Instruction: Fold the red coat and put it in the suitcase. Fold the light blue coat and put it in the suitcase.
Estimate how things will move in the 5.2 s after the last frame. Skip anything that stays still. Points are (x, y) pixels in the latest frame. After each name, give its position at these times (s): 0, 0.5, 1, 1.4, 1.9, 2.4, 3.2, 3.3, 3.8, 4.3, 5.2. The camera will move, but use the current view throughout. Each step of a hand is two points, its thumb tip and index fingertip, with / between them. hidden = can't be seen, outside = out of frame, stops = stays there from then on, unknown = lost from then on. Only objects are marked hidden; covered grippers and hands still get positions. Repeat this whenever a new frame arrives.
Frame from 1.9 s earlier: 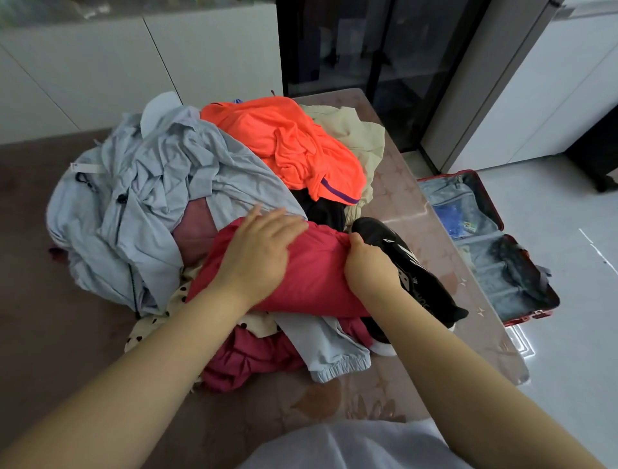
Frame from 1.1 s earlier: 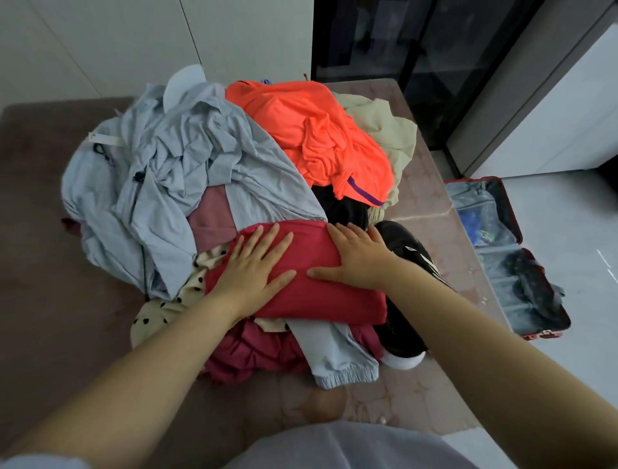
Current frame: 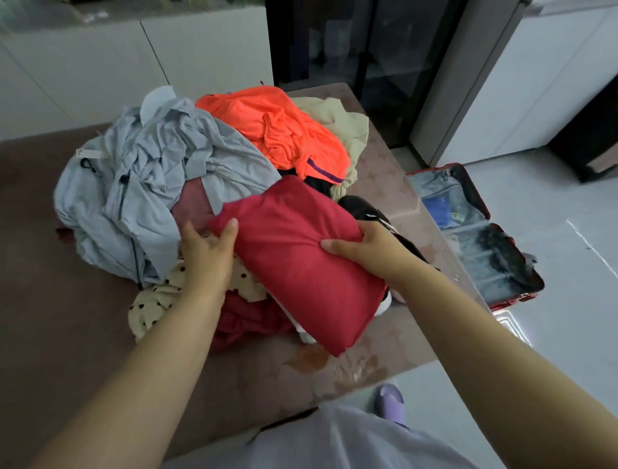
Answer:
red coat: (304, 256) (616, 258) (617, 282) (573, 233) (494, 240) (475, 242) stops
left hand: (235, 218)/(199, 214) (616, 267)/(554, 236) outside/(576, 268) (551, 228)/(517, 232) (478, 237)/(468, 226) (472, 260)/(467, 243) (473, 260)/(463, 256) (478, 261)/(466, 256) (544, 217)/(524, 198) (521, 305)/(474, 297) (197, 263)/(179, 235)
right hand: (320, 244)/(328, 240) outside/(591, 257) (617, 276)/(608, 283) (579, 240)/(576, 245) (503, 247)/(499, 250) (481, 249)/(488, 250) (487, 262)/(490, 250) (493, 268)/(495, 255) (560, 232)/(538, 215) (521, 309)/(498, 291) (274, 245)/(264, 219)

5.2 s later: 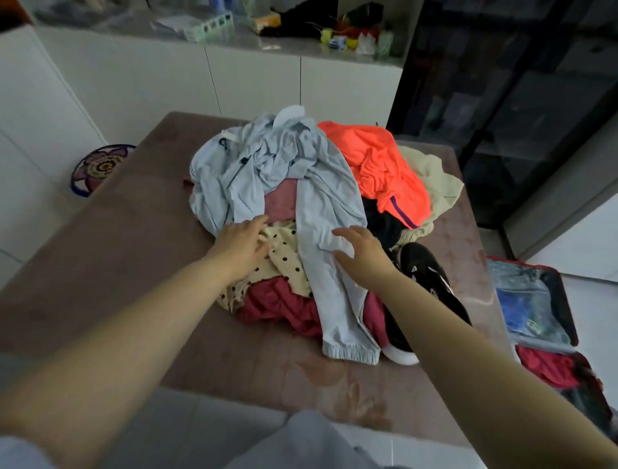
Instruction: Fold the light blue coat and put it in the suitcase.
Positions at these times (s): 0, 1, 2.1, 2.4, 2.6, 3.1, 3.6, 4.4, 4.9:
light blue hooded coat: (285, 174) (311, 187) (337, 212) (317, 218) (315, 219) (342, 225) (349, 239) (344, 230) (356, 257)
left hand: (270, 239)/(265, 213) (301, 223)/(317, 203) (291, 196)/(293, 148) (267, 187)/(279, 171) (272, 182)/(271, 172) (319, 184)/(303, 196) (287, 204)/(291, 161) (234, 148)/(244, 146) (281, 200)/(292, 190)
right hand: (335, 253)/(335, 229) (547, 237)/(533, 252) (481, 180)/(484, 182) (361, 205)/(373, 165) (320, 259)/(321, 210) (358, 217)/(370, 177) (399, 232)/(401, 218) (386, 215)/(390, 224) (380, 266)/(393, 253)

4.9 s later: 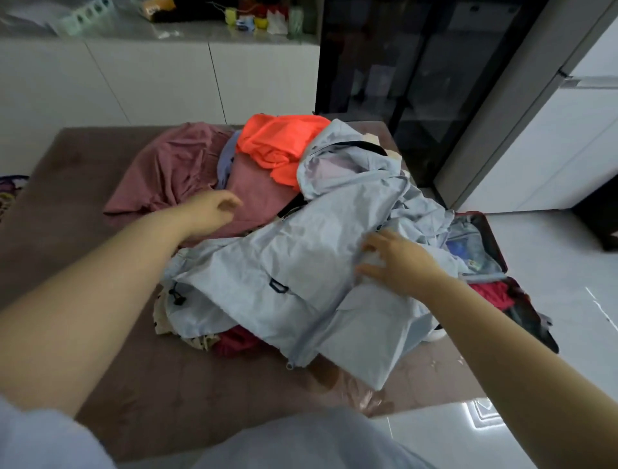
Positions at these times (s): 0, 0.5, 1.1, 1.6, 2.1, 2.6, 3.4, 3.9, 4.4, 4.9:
light blue hooded coat: (323, 256) (339, 264) (353, 266) (360, 267) (267, 241) (253, 269) (286, 267) (275, 275) (237, 266) (237, 263)
left hand: (232, 217)/(240, 202) (312, 234)/(301, 206) (328, 233)/(331, 234) (331, 227)/(323, 239) (111, 161)/(104, 185) (154, 241)/(159, 243) (233, 278)/(216, 236) (15, 234)/(18, 238) (84, 225)/(51, 213) (156, 215)/(133, 222)
right hand: (353, 264)/(361, 247) (369, 239)/(368, 221) (345, 191)/(370, 127) (399, 141)/(393, 149) (331, 58)/(335, 49) (266, 255)/(246, 211) (319, 254)/(305, 246) (299, 268)/(284, 231) (261, 327)/(245, 280) (277, 228)/(282, 242)

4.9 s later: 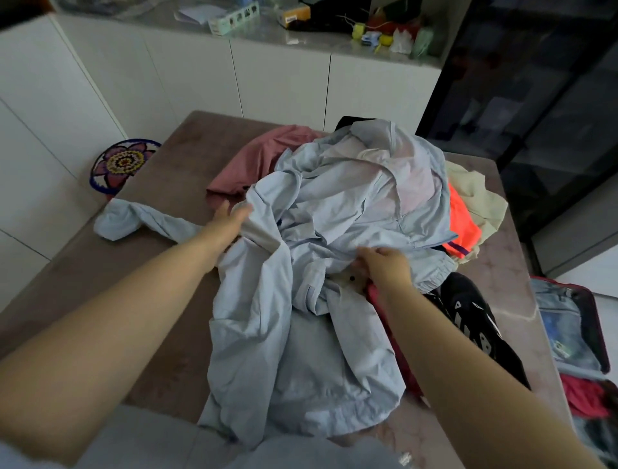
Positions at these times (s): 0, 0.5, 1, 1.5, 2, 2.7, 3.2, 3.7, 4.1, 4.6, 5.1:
light blue hooded coat: (309, 271) (324, 249) (307, 258) (308, 263) (316, 255) (329, 261) (351, 271) (371, 282) (373, 274) (362, 274) (379, 277)
left hand: (252, 206)/(230, 206) (203, 194)/(184, 164) (254, 204)/(241, 172) (303, 172)/(294, 189) (277, 169)/(256, 188) (320, 181)/(318, 201) (377, 186)/(359, 182) (475, 236)/(474, 175) (415, 234)/(447, 213) (401, 274)/(416, 252) (427, 299)/(444, 246)
right hand: (357, 249)/(358, 265) (432, 124)/(431, 114) (351, 269)/(363, 243) (382, 267)/(385, 249) outside (368, 230)/(375, 241) (485, 218)/(507, 186) (492, 232)/(492, 236) outside outside outside

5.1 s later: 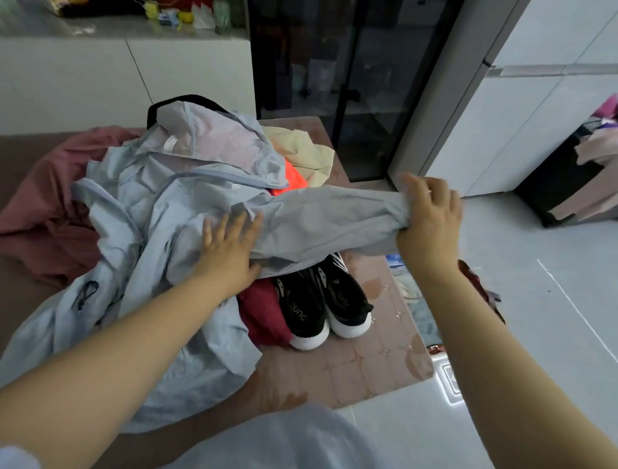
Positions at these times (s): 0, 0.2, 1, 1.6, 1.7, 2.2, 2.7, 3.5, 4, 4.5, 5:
light blue hooded coat: (188, 256) (186, 258) (203, 232) (196, 234) (190, 236) (179, 261) (156, 258) (206, 260) (212, 269) (195, 264) (106, 268)
left hand: (262, 257)/(256, 205) (302, 269)/(310, 220) (326, 208)/(323, 214) (323, 210)/(324, 184) (306, 201)/(306, 171) (98, 236)/(78, 201) (108, 275)/(123, 263) (187, 240)/(198, 225) (184, 255)/(197, 235) (210, 233)/(203, 233) (65, 193)/(64, 196)
right hand: (416, 223)/(407, 177) (358, 294)/(359, 247) (415, 276)/(426, 276) (397, 291)/(404, 274) (386, 291)/(398, 275) (232, 246)/(233, 213) (81, 234)/(110, 192) (295, 221)/(304, 207) (231, 273)/(227, 255) (211, 269)/(230, 240) (96, 185)/(99, 199)

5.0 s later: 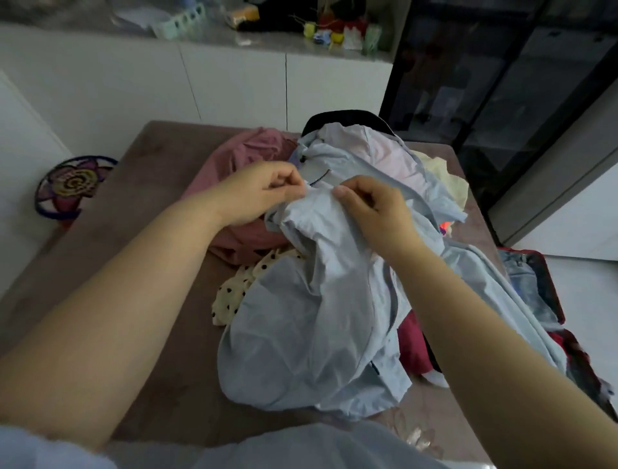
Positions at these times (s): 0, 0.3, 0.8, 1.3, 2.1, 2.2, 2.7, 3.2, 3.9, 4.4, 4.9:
light blue hooded coat: (338, 266) (341, 268) (335, 268) (310, 261) (291, 248) (298, 248) (283, 246) (294, 252) (269, 247) (284, 251) (304, 277)
left hand: (311, 193)/(309, 195) (313, 218)/(318, 202) (283, 193)/(282, 199) (104, 121)/(114, 125) (158, 282)/(142, 270) (167, 264)/(159, 261) (67, 199)/(76, 180) (83, 287)/(75, 262) outside (177, 278)/(181, 267) (266, 384)/(224, 309)
right hand: (333, 191)/(334, 203) (353, 171)/(349, 178) (342, 162)/(337, 170) (308, 267)/(305, 222) (192, 285)/(176, 241) (210, 278)/(186, 240) (232, 277)/(212, 232) (224, 279)/(211, 245) (219, 287)/(196, 251) (190, 249)/(193, 213) (329, 346)/(329, 316)

